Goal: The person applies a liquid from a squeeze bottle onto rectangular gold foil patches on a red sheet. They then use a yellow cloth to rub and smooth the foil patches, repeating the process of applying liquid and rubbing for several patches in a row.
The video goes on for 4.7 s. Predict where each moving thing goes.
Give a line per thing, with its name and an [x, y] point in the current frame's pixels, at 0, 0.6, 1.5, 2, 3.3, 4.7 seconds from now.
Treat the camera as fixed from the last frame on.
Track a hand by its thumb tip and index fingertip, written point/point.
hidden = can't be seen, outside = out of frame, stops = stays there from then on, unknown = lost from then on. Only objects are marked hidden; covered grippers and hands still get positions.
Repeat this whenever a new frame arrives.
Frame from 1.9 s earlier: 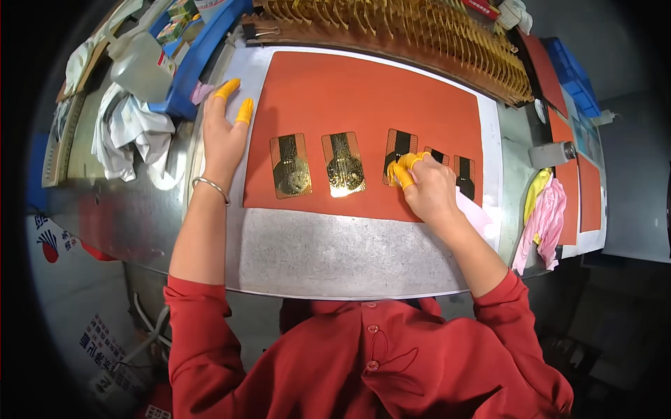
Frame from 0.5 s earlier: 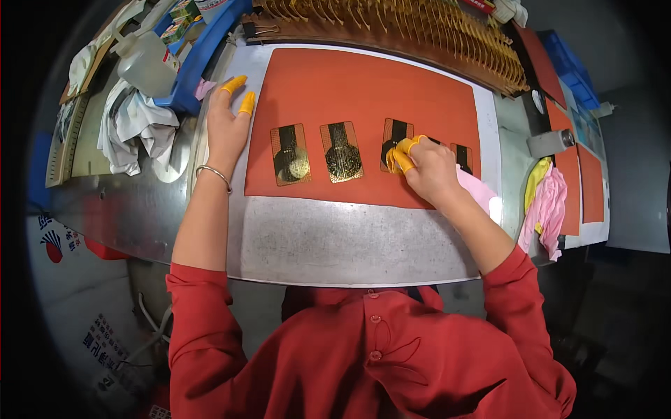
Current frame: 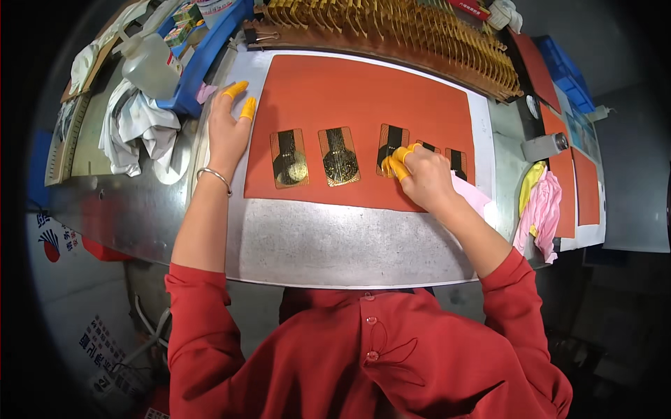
pink cloth with grey rubbing pad: [469, 193] [468, 180] [468, 168] [468, 172] [467, 157] [473, 159]
right hand: [396, 168]/[399, 165] [395, 173]/[396, 167] [396, 151]/[401, 148] [398, 150]/[401, 148] [400, 132]/[404, 130] [402, 147]/[402, 143]

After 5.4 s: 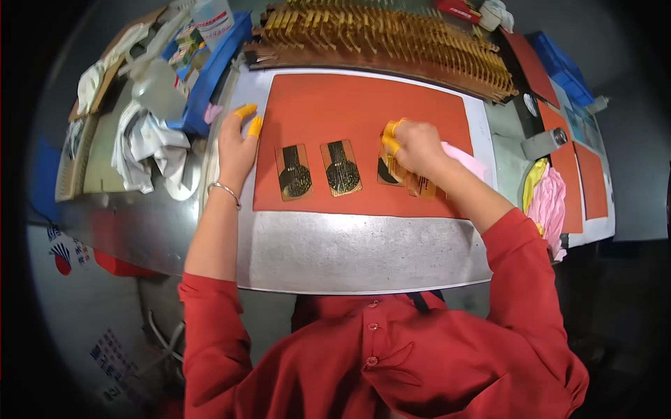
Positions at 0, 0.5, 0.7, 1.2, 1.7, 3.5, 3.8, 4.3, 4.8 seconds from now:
pink cloth with grey rubbing pad: [461, 160] [525, 208] [557, 172] hidden hidden [483, 202] stops
rectangular gold foil patch: [421, 182] [421, 182] [421, 182] [421, 182] [422, 176] [419, 169] stops
left hand: [252, 123]/[251, 110] [363, 174]/[362, 115] [366, 191]/[373, 127] [376, 196]/[384, 136] [414, 193]/[423, 143] [240, 125]/[233, 108] stops
right hand: [384, 150]/[390, 147] [510, 166]/[507, 166] [560, 138]/[560, 136] [555, 126]/[557, 121] [555, 123]/[556, 120] [420, 166]/[422, 164] [420, 170]/[424, 168] [419, 172]/[419, 168] [421, 176]/[418, 170]

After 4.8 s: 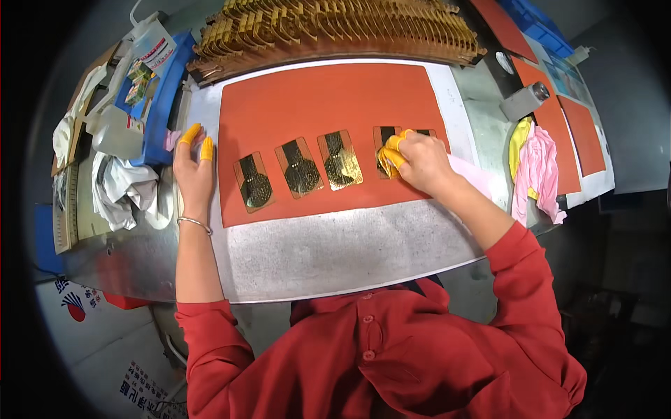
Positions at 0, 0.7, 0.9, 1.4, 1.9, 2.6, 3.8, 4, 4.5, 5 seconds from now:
pink cloth with grey rubbing pad: [468, 175] [471, 183] [471, 182] [466, 158] [471, 161] [476, 163] [466, 144] [468, 142] [468, 136] [463, 134]
right hand: [395, 158]/[392, 152] [398, 175]/[401, 171] [400, 176]/[401, 170] [397, 146]/[398, 142] [402, 151]/[401, 146] [406, 158]/[404, 154] [396, 136]/[398, 132] [397, 131]/[397, 128] [398, 132]/[395, 128] [399, 140]/[391, 133]

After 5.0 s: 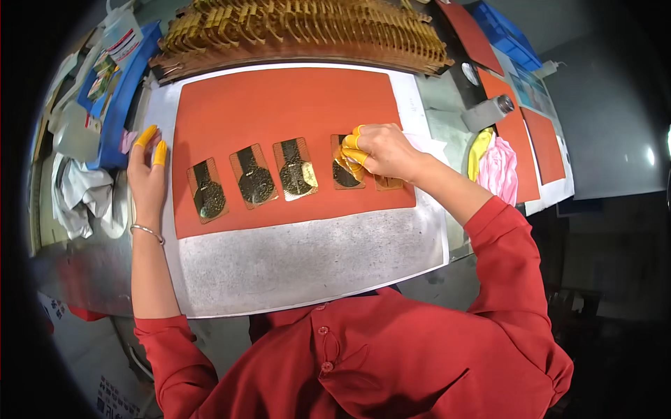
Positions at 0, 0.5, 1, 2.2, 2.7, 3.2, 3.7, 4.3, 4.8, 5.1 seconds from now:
pink cloth with grey rubbing pad: [425, 146] [436, 148] [432, 144] [427, 155] [422, 196] [430, 220] [420, 216] [193, 215] [128, 75] [109, 83]
translucent squeeze bottle: [75, 132] [75, 132] [75, 132] [75, 132] [75, 132] [75, 132] [75, 132] [75, 132] [82, 126] [88, 122]
left hand: [162, 144]/[157, 127] [164, 145]/[159, 129] [166, 142]/[161, 126] [165, 141]/[160, 125] [158, 140]/[150, 124] [399, 186]/[391, 129] [416, 204]/[416, 154] [166, 189]/[140, 154] [93, 130]/[64, 137] [102, 123]/[78, 125]
right hand: [359, 149]/[351, 142] [359, 148]/[358, 142] [354, 147]/[353, 141] [352, 159]/[353, 155] [354, 227]/[356, 227] [448, 177]/[446, 190] [420, 167]/[406, 165] [131, 169]/[130, 165] [108, 38]/[100, 45] [94, 43]/[84, 50]

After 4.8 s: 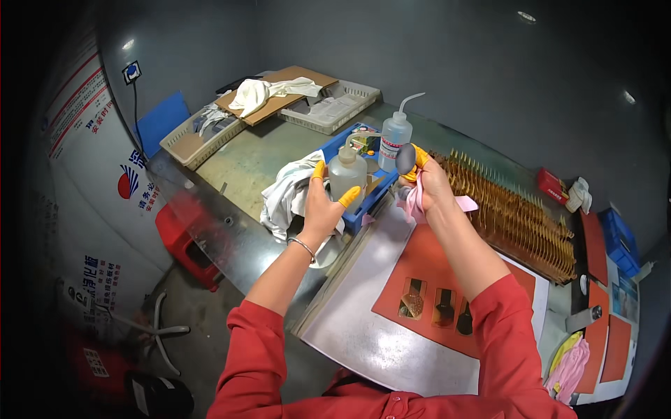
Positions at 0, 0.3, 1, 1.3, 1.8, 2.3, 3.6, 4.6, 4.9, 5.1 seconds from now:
pink cloth with grey rubbing pad: [413, 192] [394, 180] [389, 179] [468, 216] [531, 379] [537, 378] stops
translucent squeeze bottle: [347, 178] [347, 178] [345, 177] [328, 171] [363, 187] stops
left hand: [355, 191]/[323, 164] [358, 192]/[333, 167] [354, 188]/[334, 170] [343, 184]/[321, 165] [463, 325]/[478, 289] [498, 346]/[516, 314] [391, 257]/[391, 241] stops
right hand: [409, 149]/[404, 149] [393, 136]/[388, 135] [390, 131]/[386, 135] [483, 157]/[477, 175] [532, 341]/[529, 342] [509, 341]/[512, 338] [511, 338]/[510, 336] [511, 345]/[512, 340] [510, 347]/[511, 346] [509, 348]/[510, 346]

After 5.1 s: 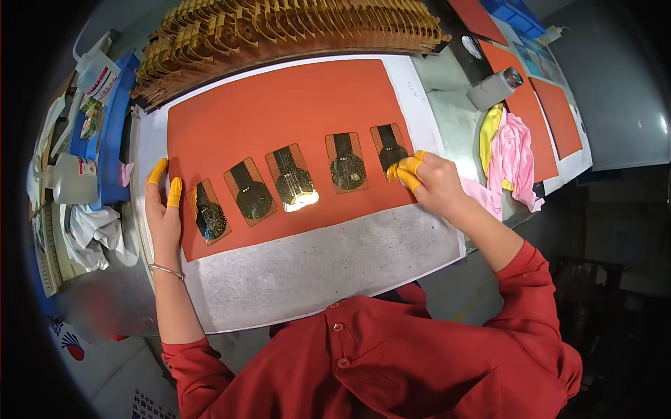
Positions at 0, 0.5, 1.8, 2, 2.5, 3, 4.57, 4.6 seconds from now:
pink cloth with grey rubbing pad: [475, 194] [467, 157] [474, 166] [466, 154] [473, 160] [466, 150] [471, 154] [469, 147]
right hand: [403, 171]/[403, 167] [396, 135]/[393, 131] [401, 147]/[399, 142] [392, 132]/[393, 127] [393, 132]/[392, 128] [395, 131]/[393, 126] [394, 131]/[393, 127] [393, 126]/[393, 122]

